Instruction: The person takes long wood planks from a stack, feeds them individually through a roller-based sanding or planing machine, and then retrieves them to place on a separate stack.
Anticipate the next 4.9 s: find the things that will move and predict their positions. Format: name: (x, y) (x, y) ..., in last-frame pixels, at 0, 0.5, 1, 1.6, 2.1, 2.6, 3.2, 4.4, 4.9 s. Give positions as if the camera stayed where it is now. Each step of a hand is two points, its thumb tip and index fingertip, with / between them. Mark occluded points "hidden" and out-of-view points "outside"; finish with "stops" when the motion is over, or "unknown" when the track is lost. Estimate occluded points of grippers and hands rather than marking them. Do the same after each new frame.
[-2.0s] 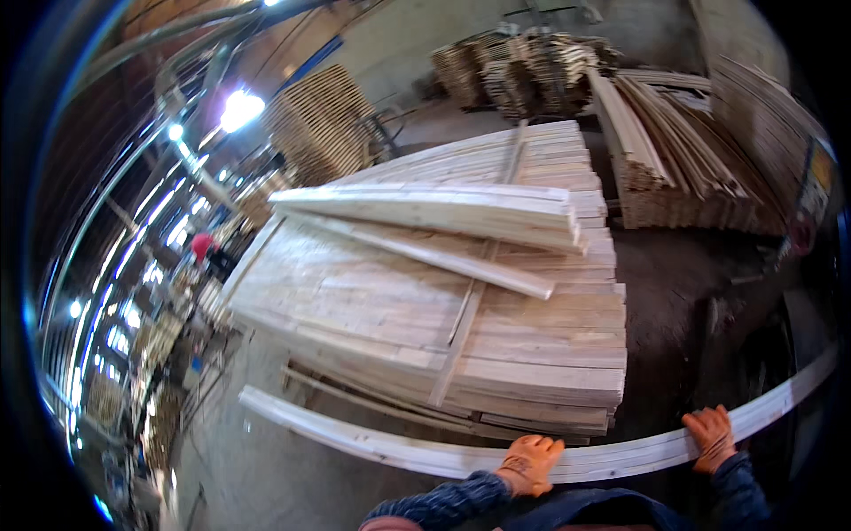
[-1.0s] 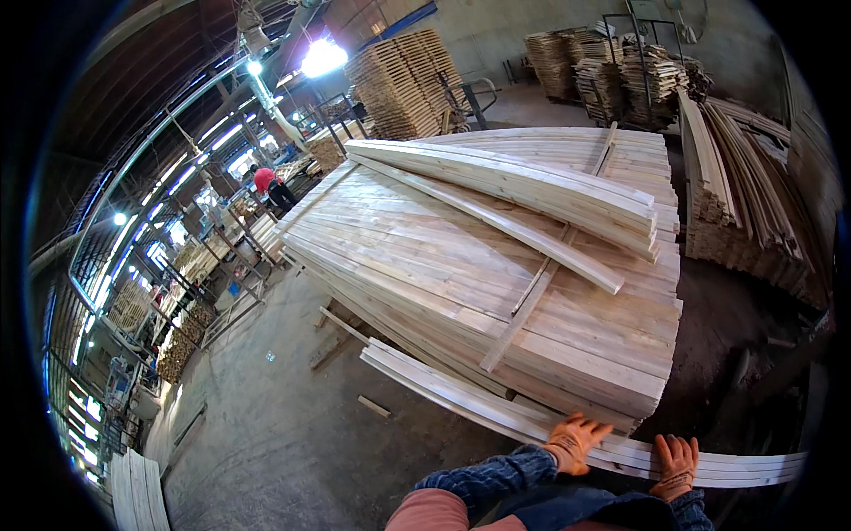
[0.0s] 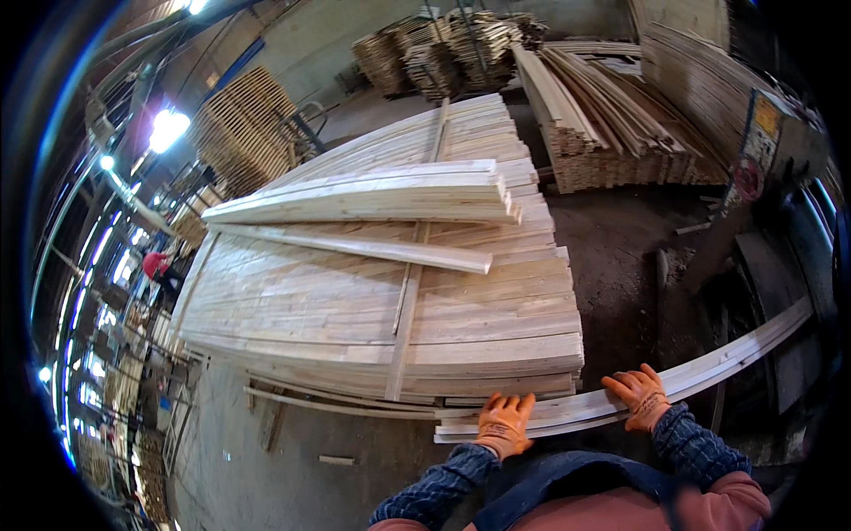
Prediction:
bundle of long pale planks: (665, 386) (701, 362) (688, 333) (688, 333) hidden hidden hidden hidden hidden
bundle of long pale planks: (356, 185) (356, 185) (352, 189) (316, 238) (317, 294) (306, 299) (420, 326) (623, 400) (566, 398)
left hand: (528, 439)/(530, 395) (569, 428)/(576, 388) (426, 409)/(430, 379) (336, 237)/(352, 239) (391, 326)/(410, 313) (392, 387)/(413, 361) (321, 317)/(328, 286) (546, 444)/(546, 398) (462, 433)/(458, 394)
right hand: (626, 425)/(608, 382) (554, 287)/(560, 230) (507, 209)/(517, 167) (475, 296)/(476, 258) (346, 311)/(347, 274) (406, 375)/(407, 319) (667, 405)/(655, 343) (645, 421)/(625, 380) (687, 386)/(685, 342)

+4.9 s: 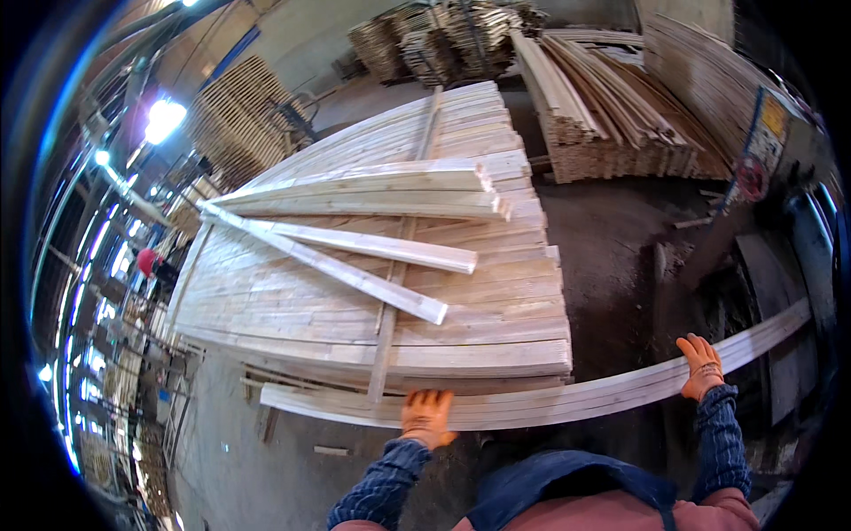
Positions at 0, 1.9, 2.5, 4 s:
bundle of long pale planks: (558, 405) (650, 357) (650, 357) hidden
bundle of long pale planks: (352, 242) (309, 244) (302, 274) (295, 283)
left hand: (453, 431)/(450, 391) (375, 260)/(362, 245) (357, 302)/(368, 296) (344, 301)/(356, 298)
right hand: (683, 389)/(683, 344) (476, 308)/(448, 268) (502, 235)/(503, 201) (460, 366)/(476, 330)

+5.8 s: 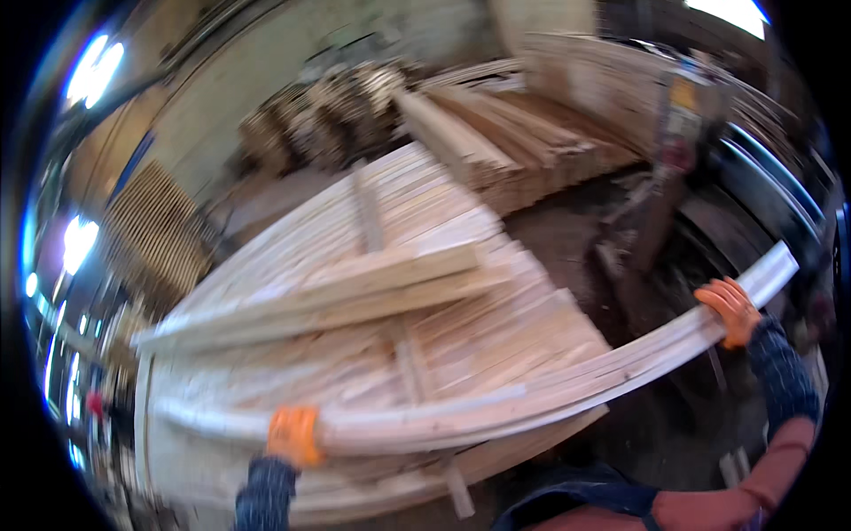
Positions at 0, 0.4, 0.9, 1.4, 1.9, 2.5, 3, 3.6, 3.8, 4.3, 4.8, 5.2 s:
bundle of long pale planks: (479, 418) (727, 346) (724, 350) (649, 418) (579, 485) (604, 436) (646, 423) (701, 375) (745, 308) (745, 308) (745, 308) hidden
bundle of long pale planks: (326, 293) (326, 293) (326, 293) (326, 293) (326, 293) (326, 293) (326, 293) (326, 293) (326, 293) (284, 293) (277, 401) (293, 410)
left hand: (328, 450)/(317, 410) outside/(375, 504) (588, 468)/(579, 460) (584, 469)/(538, 456) (425, 521)/(431, 503) (569, 451)/(564, 445) (567, 486)/(537, 458) (652, 415)/(647, 392) (615, 439)/(607, 412) (442, 493)/(425, 470) (312, 397)/(322, 387) (474, 450)/(488, 425)
right hand: (725, 341)/(705, 298) (735, 334)/(720, 297) (695, 373)/(667, 355) (707, 359)/(678, 334) (616, 421)/(598, 404) (665, 398)/(634, 371) (695, 383)/(662, 361) (635, 340)/(618, 304) (538, 301)/(527, 243) (471, 250)/(466, 213) (504, 445)/(471, 395) (344, 448)/(344, 417)

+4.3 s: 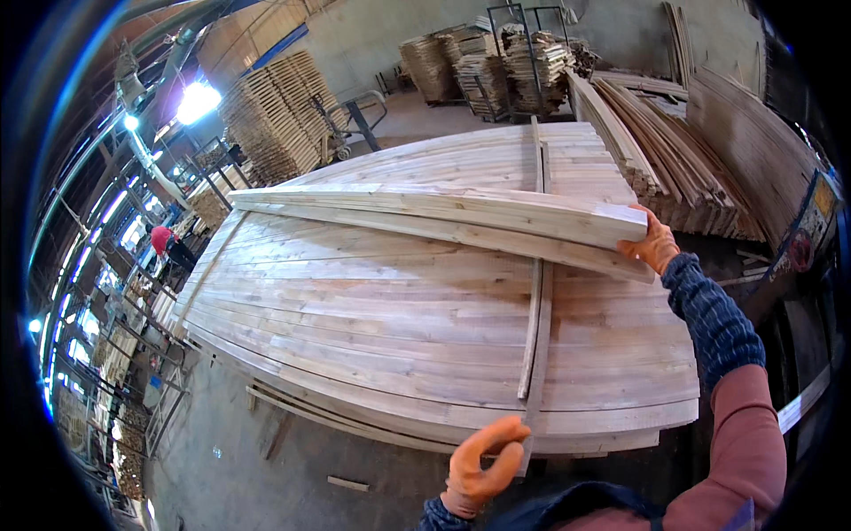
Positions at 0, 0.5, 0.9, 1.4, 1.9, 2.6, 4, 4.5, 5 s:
bundle of long pale planks: (432, 206) (379, 302) (392, 318) (446, 346) (627, 387) (732, 448) (699, 475) (708, 476) (754, 404)
bundle of long pale planks: (445, 234) (445, 234) (445, 234) (445, 234) (445, 234) (445, 234) (445, 234) (445, 234) (408, 230)
left hand: (516, 450)/(512, 422) (426, 310)/(435, 307) (570, 418)/(581, 404) (421, 360)/(421, 311) (405, 347)/(419, 309) (568, 490)/(564, 480) (560, 507)/(559, 459) (585, 507)/(595, 461) (501, 444)/(487, 411)
right hand: (619, 243)/(626, 208) (595, 425)/(580, 369) (450, 368)/(448, 342) (666, 456)/(659, 396) (764, 435)/(770, 386) (745, 446)/(749, 404) (715, 465)/(707, 427) (681, 352)/(673, 323) (569, 254)/(584, 239)

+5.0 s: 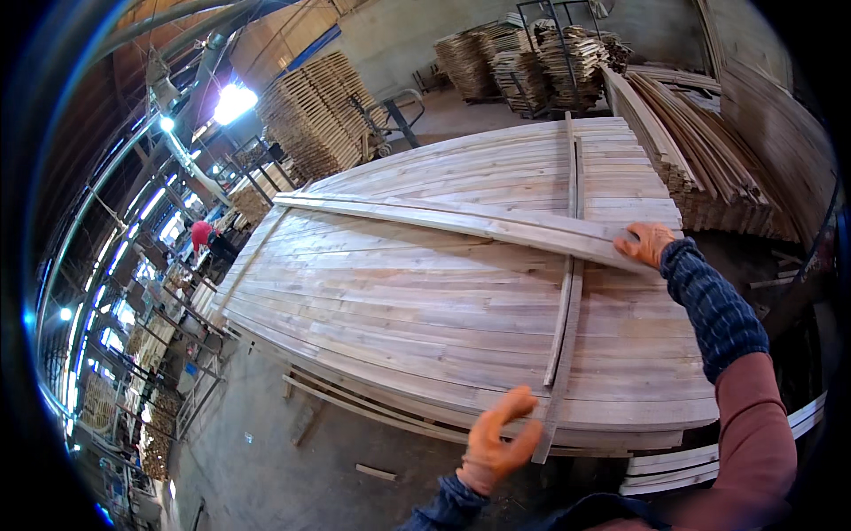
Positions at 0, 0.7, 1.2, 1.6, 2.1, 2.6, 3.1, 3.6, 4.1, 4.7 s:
bundle of long pale planks: (459, 219) (461, 272) (452, 285) (449, 270) (434, 269) (519, 323) (630, 389) (711, 457) (686, 457) (655, 467)
left hand: (536, 428)/(526, 394) (502, 289)/(482, 305) (488, 310)/(466, 322) (509, 288)/(465, 295) (502, 326)/(461, 321) (444, 302)/(452, 261) (460, 328)/(478, 286) (557, 451)/(564, 422) (649, 498)/(652, 454) (559, 488)/(563, 445)
right hand: (613, 245)/(629, 231) (657, 364)/(670, 338) (565, 336)/(559, 304) (557, 347)/(554, 303) (496, 319)/(488, 279) (719, 434)/(719, 374) (793, 452)/(811, 398) unknown

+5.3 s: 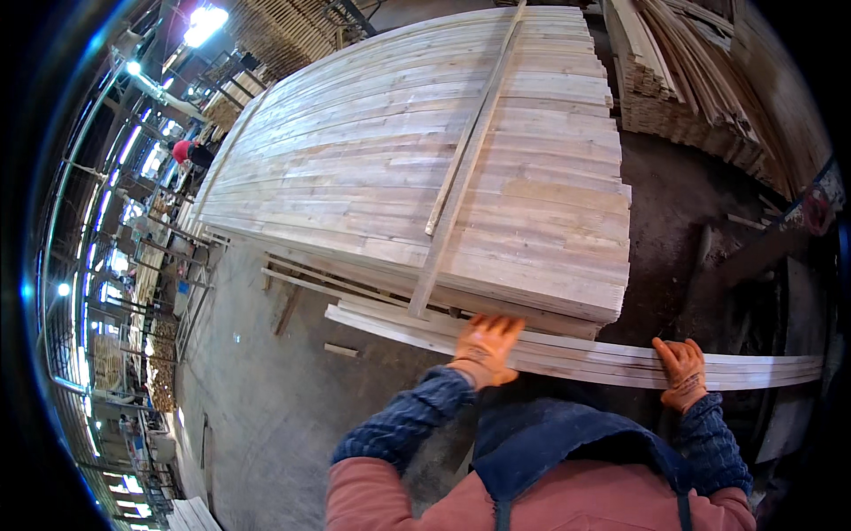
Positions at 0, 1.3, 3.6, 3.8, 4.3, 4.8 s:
bundle of long pale planks: (578, 360) (713, 370) hidden hidden hidden hidden
thin wooden spacer sticks: (468, 149) (442, 116) hidden hidden hidden hidden
left hand: (519, 370)/(526, 321) (368, 283)/(347, 265) (251, 432)/(252, 436) (246, 368)/(250, 367) (217, 268)/(213, 261) (224, 191)/(220, 182)
right hand: (669, 394)/(658, 342) (688, 387)/(691, 344) (269, 370)/(273, 362) (258, 341)/(266, 334) (236, 281)/(239, 272) (239, 229)/(239, 210)

